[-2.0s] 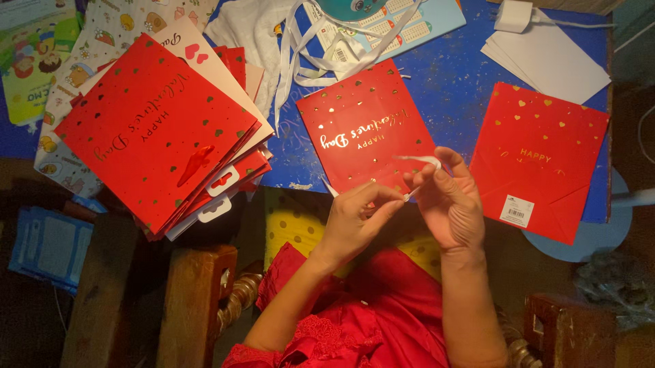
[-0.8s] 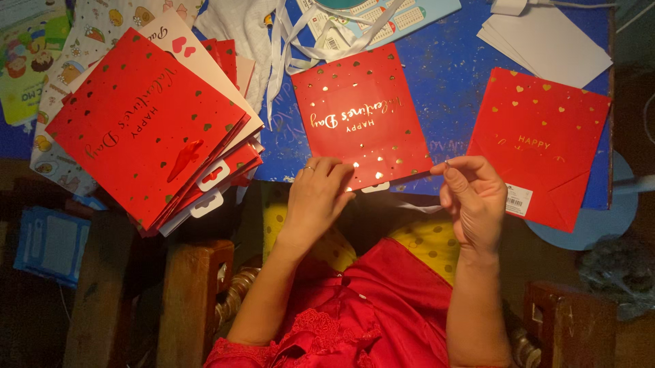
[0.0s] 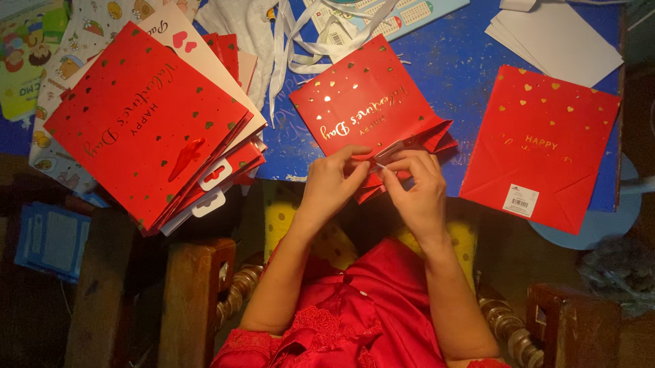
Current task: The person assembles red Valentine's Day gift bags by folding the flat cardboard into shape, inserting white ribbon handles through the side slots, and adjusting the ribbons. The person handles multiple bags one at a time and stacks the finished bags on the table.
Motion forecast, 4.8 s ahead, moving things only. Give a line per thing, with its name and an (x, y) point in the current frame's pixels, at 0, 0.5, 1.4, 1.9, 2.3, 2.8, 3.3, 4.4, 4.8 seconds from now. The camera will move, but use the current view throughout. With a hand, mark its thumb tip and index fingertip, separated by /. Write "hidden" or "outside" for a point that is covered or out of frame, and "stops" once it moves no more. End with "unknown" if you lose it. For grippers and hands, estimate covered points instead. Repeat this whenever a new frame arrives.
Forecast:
red Valentine's gift bag: (368, 112) (368, 112) (373, 115) (379, 114) (381, 116) (378, 117) stops
white ribbon handle: (381, 167) (374, 162) (363, 155) (342, 145) (343, 152) (350, 156) (351, 157) hidden hidden
left hand: (366, 162)/(366, 150) (366, 164)/(368, 160) (337, 145)/(338, 146) (290, 129)/(292, 129) (289, 137)/(291, 136) (304, 133)/(310, 128) (319, 134)/(326, 125) (396, 151)/(403, 139) (400, 150)/(401, 142)
right hand: (386, 172)/(391, 168) (384, 173)/(392, 170) (403, 169)/(419, 152) (406, 169)/(447, 139) (416, 165)/(455, 134) (423, 167)/(460, 153) (379, 174)/(375, 164) (420, 188)/(424, 178) (419, 180)/(427, 165)

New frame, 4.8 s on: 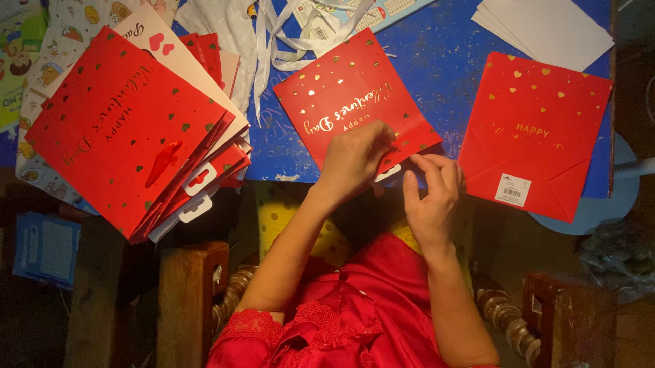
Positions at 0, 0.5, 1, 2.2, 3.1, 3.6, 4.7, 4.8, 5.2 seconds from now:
red Valentine's gift bag: (356, 110) (354, 105) (357, 107) (358, 108) (351, 102) (362, 101) (357, 106) (359, 108) (370, 116)
white ribbon handle: hidden hidden (389, 145) (436, 154) (412, 154) (382, 137) (382, 153) (386, 162) (398, 171)
left hand: (387, 144)/(387, 136) (401, 155)/(400, 134) (389, 132)/(386, 112) (376, 130)/(381, 120) (357, 162)/(355, 155) (357, 157)/(362, 149) (367, 178)/(371, 168) (369, 187)/(376, 176) (368, 197)/(364, 179)
right hand: (408, 174)/(415, 157) (404, 159)/(406, 149) (410, 155)/(415, 152) (486, 163)/(491, 165) (447, 163)/(445, 161) (378, 177)/(384, 184) (424, 161)/(404, 140) (421, 158)/(405, 140) (418, 170)/(418, 146)

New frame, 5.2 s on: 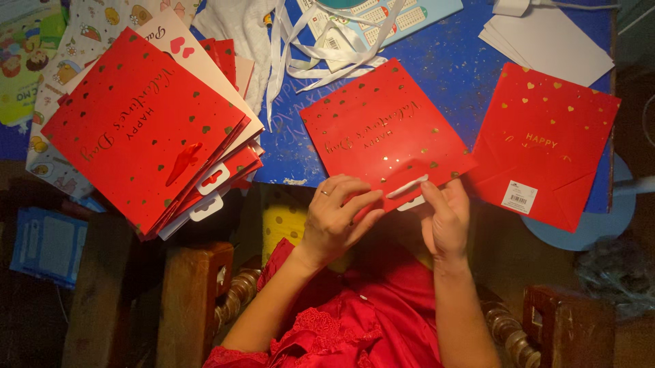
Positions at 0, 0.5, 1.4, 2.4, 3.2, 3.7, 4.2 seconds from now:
red Valentine's gift bag: (387, 135) (360, 121) (368, 178) (370, 178) (371, 178) (375, 166) (336, 101)
white ribbon handle: (407, 186) (397, 203) (379, 235) (376, 238) (378, 236) (391, 230) (386, 182)
left hand: (379, 211)/(376, 194) (328, 190)/(336, 139) (330, 173)/(336, 160) (334, 176)/(338, 160) (336, 176)/(338, 159) (337, 168)/(339, 153) (279, 149)/(283, 143)
right hand: (428, 187)/(428, 163) (409, 205)/(401, 192) (382, 192)/(379, 155) (373, 199)/(364, 178) (381, 192)/(374, 178) (395, 190)/(399, 164) (411, 177)/(449, 123)

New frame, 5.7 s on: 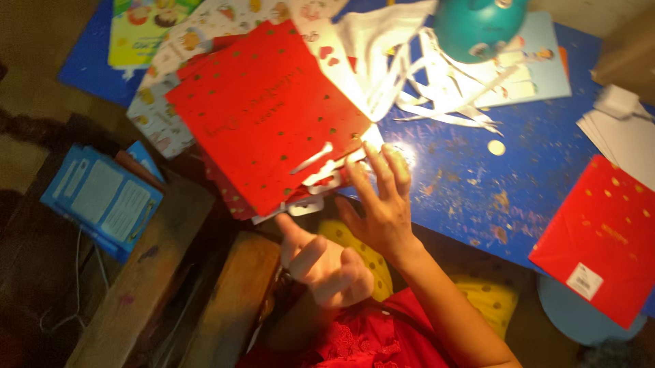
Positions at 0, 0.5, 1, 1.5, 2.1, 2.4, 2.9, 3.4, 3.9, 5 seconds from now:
red Valentine's gift bag: (604, 240) (604, 240) (616, 256) (614, 241) (627, 247) (649, 225) (546, 228) (462, 192) (442, 196) (471, 193)
left hand: (348, 264)/(339, 266) (475, 233)/(498, 210) (544, 283)/(564, 270) (555, 288)/(576, 268) (558, 297)/(588, 262) (582, 312)/(609, 254) (462, 225)/(499, 229) (433, 211)/(455, 201) (504, 215)/(475, 178) (495, 252)/(519, 245)
right hand: (341, 198)/(348, 161) (496, 218)/(529, 195) (574, 264)/(602, 249) (615, 293)/(647, 284) outside outside outside/(612, 231) (505, 243)/(536, 219) (467, 256)/(471, 241) (452, 245)/(458, 238)

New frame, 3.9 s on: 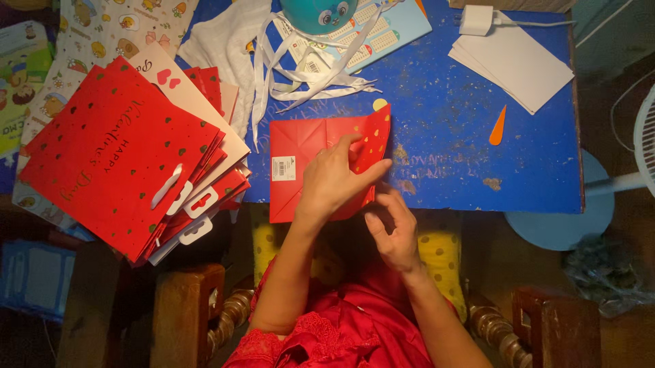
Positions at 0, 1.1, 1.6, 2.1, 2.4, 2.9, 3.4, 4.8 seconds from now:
red Valentine's gift bag: (330, 166) (336, 156) (342, 152) (333, 156) (359, 154) (367, 120) (372, 82) (387, 100)
white cardboard insert: (515, 64) (515, 64) (515, 64) (515, 64) (515, 64) (515, 64) (515, 64) (631, 31)
left hand: (384, 164)/(356, 137) (350, 208)/(358, 196) (355, 215)/(360, 199) (294, 159)/(299, 149) (305, 172)/(308, 159) (276, 136)/(277, 34) (293, 103)/(312, 33) (295, 133)/(314, 70)
right hand: (370, 214)/(372, 199) (357, 209)/(360, 200) (324, 184)/(327, 169) (325, 183)/(328, 157) (353, 192)/(363, 152) (361, 166)/(360, 65) (489, 8)/outside (629, 73)/outside

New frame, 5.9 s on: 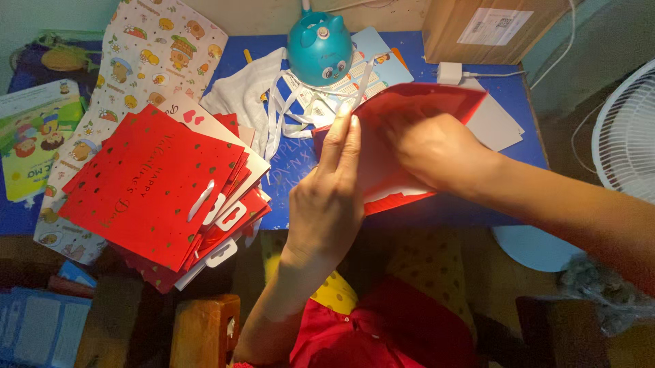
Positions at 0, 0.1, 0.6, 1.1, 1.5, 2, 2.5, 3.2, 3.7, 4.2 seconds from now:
red Valentine's gift bag: (394, 143) (401, 144) (389, 148) (390, 152) (384, 151) (387, 182) (369, 172) stops
left hand: (342, 179)/(350, 115) (343, 184)/(351, 123) (326, 188)/(339, 132) (324, 190)/(337, 140) (319, 182)/(323, 138) (305, 189)/(298, 149) (328, 141)/(292, 114) (335, 132)/(339, 119) (333, 138)/(339, 151) (355, 157)/(340, 163)
right hand: (412, 152)/(389, 123) (403, 157)/(380, 130) (364, 144)/(349, 126) (353, 148)/(344, 137) (371, 189)/(366, 185) (436, 120)/(421, 109) (409, 136)/(417, 104) (411, 135)/(396, 117) (401, 136)/(391, 141) (372, 161)/(387, 154)

